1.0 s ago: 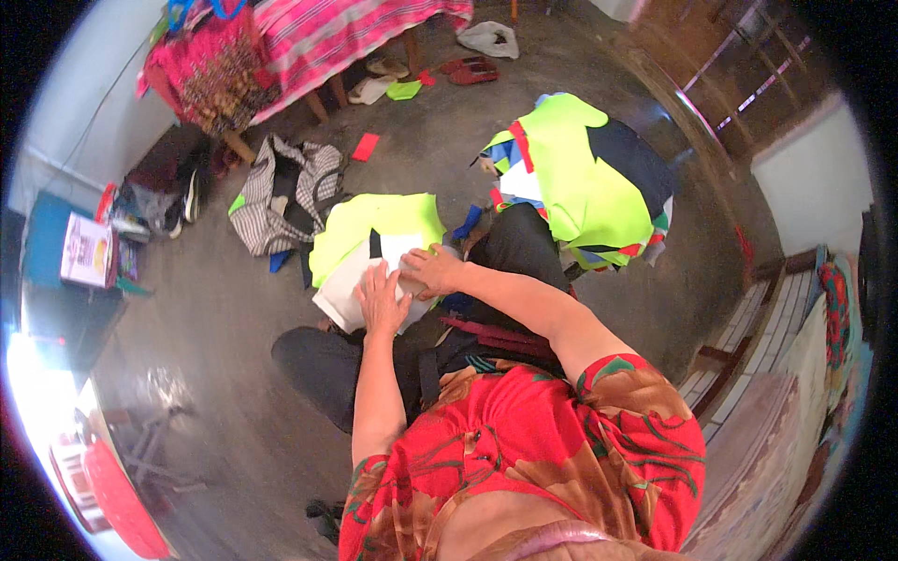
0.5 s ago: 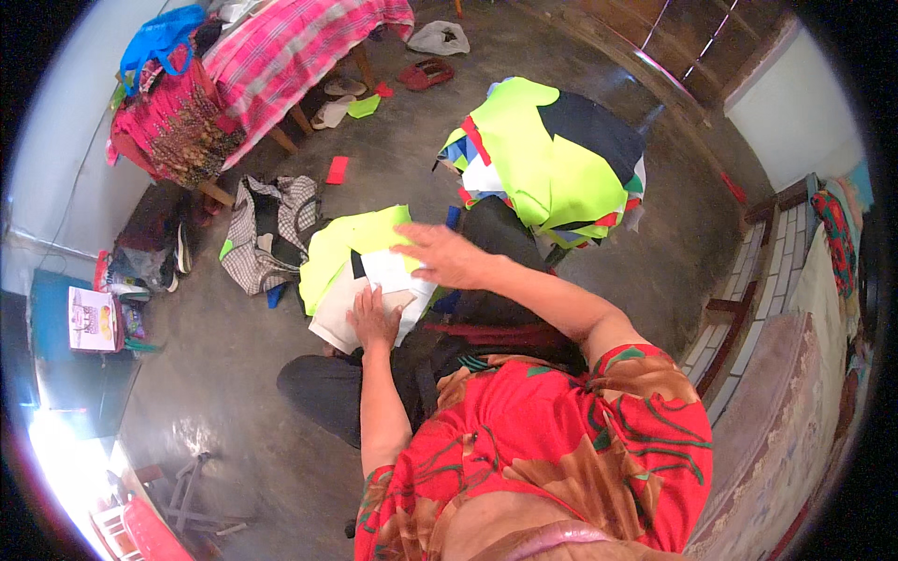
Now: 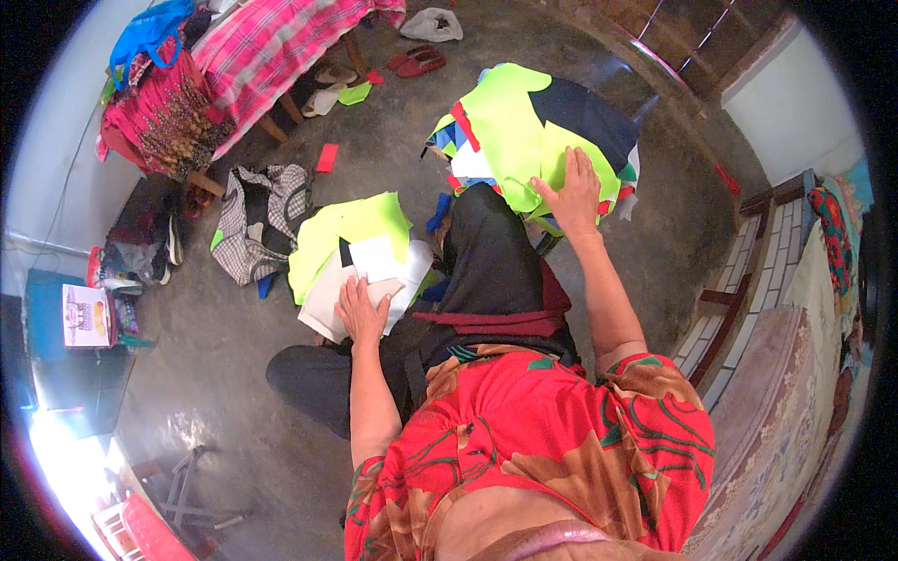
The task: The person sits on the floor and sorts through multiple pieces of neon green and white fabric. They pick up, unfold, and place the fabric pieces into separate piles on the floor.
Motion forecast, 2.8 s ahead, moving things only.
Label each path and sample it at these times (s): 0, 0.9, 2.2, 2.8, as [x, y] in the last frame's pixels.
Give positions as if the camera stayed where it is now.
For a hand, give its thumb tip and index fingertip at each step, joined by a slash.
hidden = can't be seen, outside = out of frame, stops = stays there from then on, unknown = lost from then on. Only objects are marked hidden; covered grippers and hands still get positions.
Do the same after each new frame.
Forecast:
neon green fabric piece: [578, 165] [486, 201] [322, 235] [327, 248]
left hand: [386, 299]/[361, 280] [383, 291]/[358, 273] [318, 239]/[306, 224] [356, 289]/[334, 274]
right hand: [539, 178]/[572, 147] [509, 201]/[493, 199] [439, 239]/[420, 251] [434, 247]/[418, 257]

